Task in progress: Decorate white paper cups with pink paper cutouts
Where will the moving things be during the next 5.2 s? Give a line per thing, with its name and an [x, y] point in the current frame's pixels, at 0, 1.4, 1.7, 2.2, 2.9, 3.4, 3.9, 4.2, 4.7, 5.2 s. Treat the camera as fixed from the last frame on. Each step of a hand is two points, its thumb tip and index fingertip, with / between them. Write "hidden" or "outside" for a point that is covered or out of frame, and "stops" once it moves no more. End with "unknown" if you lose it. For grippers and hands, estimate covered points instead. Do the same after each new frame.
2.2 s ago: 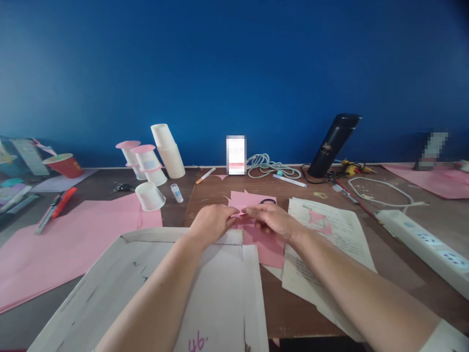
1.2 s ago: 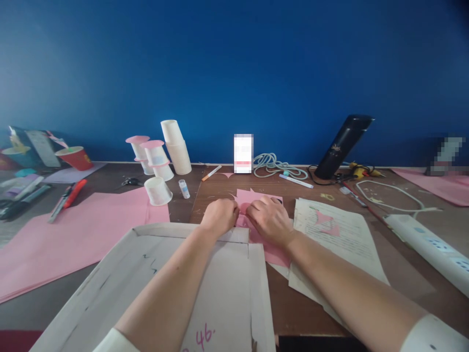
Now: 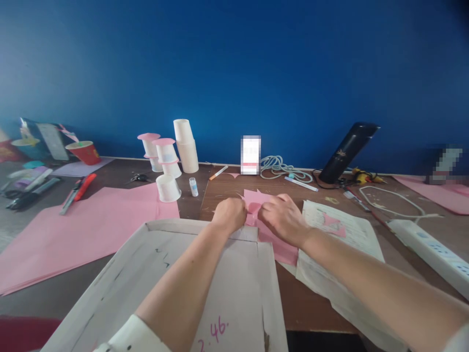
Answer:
pink paper circle: [252, 209] [270, 189] [268, 190] [267, 190] [268, 191] [269, 192] [268, 192] [268, 192] [267, 193] [273, 194]
left hand: [244, 208]/[243, 213] [253, 187]/[246, 193] [264, 195]/[257, 204] [264, 196]/[257, 204] [262, 197]/[256, 204] [262, 196]/[257, 205] [262, 195]/[259, 204] [265, 196]/[260, 203] [267, 200]/[260, 204] [272, 201]/[264, 205]
right hand: [262, 213]/[265, 220] [281, 192]/[274, 193] [280, 194]/[273, 194] [278, 194]/[280, 182] [277, 193]/[277, 205] [275, 194]/[278, 207] [275, 194]/[278, 208] [275, 194]/[279, 208] [274, 195]/[277, 208] [272, 197]/[265, 199]

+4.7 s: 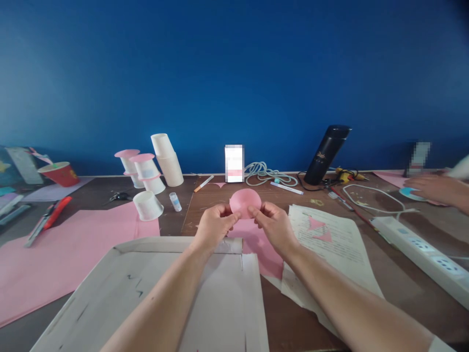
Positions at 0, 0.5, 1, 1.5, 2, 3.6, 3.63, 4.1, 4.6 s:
pink paper circle: [245, 203] [250, 204] [250, 207] [250, 208] [244, 206] [243, 202] [242, 201] [244, 207] [240, 214]
left hand: [244, 211]/[239, 216] [249, 213]/[243, 216] [247, 216]/[244, 223] [247, 218]/[244, 224] [244, 214]/[241, 222] [238, 210]/[235, 216] [236, 209]/[234, 215] [226, 206]/[233, 195] [237, 207]/[236, 214]
right hand: [251, 206]/[256, 219] [249, 208]/[245, 210] [248, 209]/[246, 213] [248, 209]/[245, 213] [252, 205]/[246, 214] [260, 200]/[249, 202] [265, 197]/[251, 199] [256, 206]/[251, 200] [252, 212]/[248, 198]

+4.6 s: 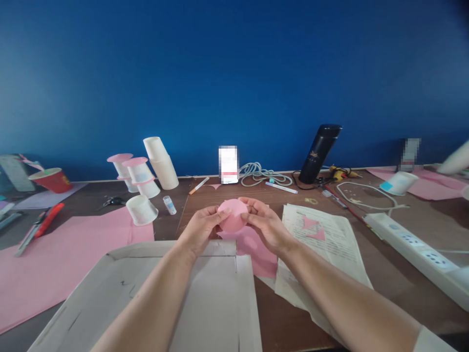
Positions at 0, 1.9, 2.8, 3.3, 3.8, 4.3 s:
pink paper circle: [232, 215] [184, 201] [203, 197] [202, 199] [220, 197] [203, 199]
white paper cup: [142, 210] [125, 165] [234, 220] [234, 215] [236, 219] [236, 219]
left hand: [229, 208]/[229, 215] [197, 195]/[199, 198] [203, 197]/[200, 208] [203, 197]/[199, 210] [214, 200]/[211, 206] [203, 198]/[196, 206]
right hand: [244, 213]/[241, 199] [148, 167]/[155, 144] [233, 220]/[232, 202] [233, 217]/[238, 195] [230, 223]/[242, 194] [255, 201]/[256, 195]

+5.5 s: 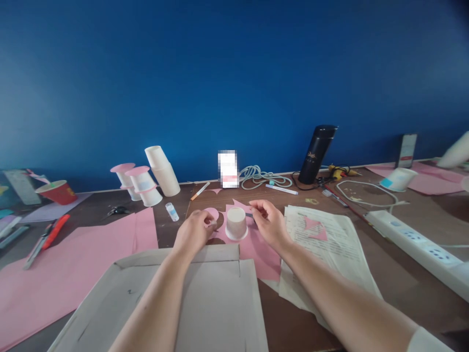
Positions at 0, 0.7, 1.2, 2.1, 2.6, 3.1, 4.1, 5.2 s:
left hand: [215, 222]/[213, 222] [236, 220]/[235, 214] [234, 223]/[236, 215] [234, 225]/[240, 218] [235, 222]/[239, 216] [236, 226]/[243, 215] [243, 226]/[245, 219] [242, 228]/[248, 227]
right hand: [254, 208]/[251, 205] [239, 218]/[237, 220] [237, 220]/[236, 222] [238, 218]/[242, 226] [240, 219]/[242, 228] [240, 219]/[244, 225] [241, 222]/[243, 223] [242, 227]/[246, 215]

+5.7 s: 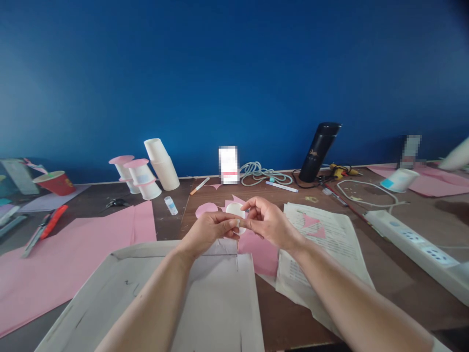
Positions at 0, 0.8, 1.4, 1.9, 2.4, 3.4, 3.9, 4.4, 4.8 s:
small white tape roll: hidden [225, 208] [224, 207] [224, 207] [225, 207] [219, 202] [230, 209] [232, 213] [232, 215]
left hand: [239, 221]/[244, 221] [224, 205]/[230, 208] [225, 202]/[229, 205] [226, 203]/[230, 206] [228, 205]/[230, 207] [219, 200]/[222, 201] [226, 206]/[234, 210] [229, 209]/[235, 216] [232, 211]/[234, 224]
right hand: [239, 220]/[243, 211] [243, 208]/[245, 204] [242, 217]/[236, 202] [241, 218]/[233, 205] [243, 214]/[240, 211] [250, 200]/[248, 198] [244, 206]/[241, 201] [236, 211]/[234, 208] [234, 214]/[234, 211]

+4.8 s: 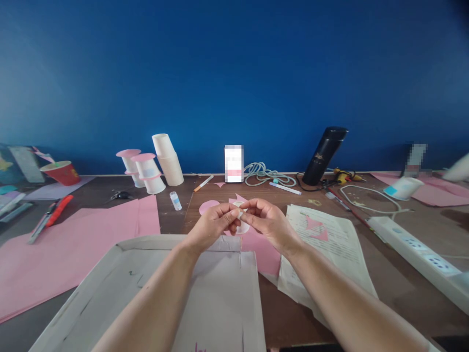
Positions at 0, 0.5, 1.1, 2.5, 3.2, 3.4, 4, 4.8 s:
small white tape roll: [240, 212] [239, 215] [233, 207] [230, 206] [230, 206] [230, 206] [229, 205] hidden
left hand: [240, 209]/[241, 222] [240, 211]/[240, 222] [232, 201]/[235, 210] [233, 202]/[233, 213] [232, 203]/[233, 213] [232, 202]/[234, 211] [232, 202]/[233, 212] [228, 201]/[228, 210]
right hand: [241, 212]/[241, 208] [241, 213]/[246, 215] [249, 205]/[250, 208] [253, 207]/[253, 208] [254, 206]/[254, 209] [253, 204]/[253, 207] [252, 202]/[252, 206] [250, 210]/[244, 208]

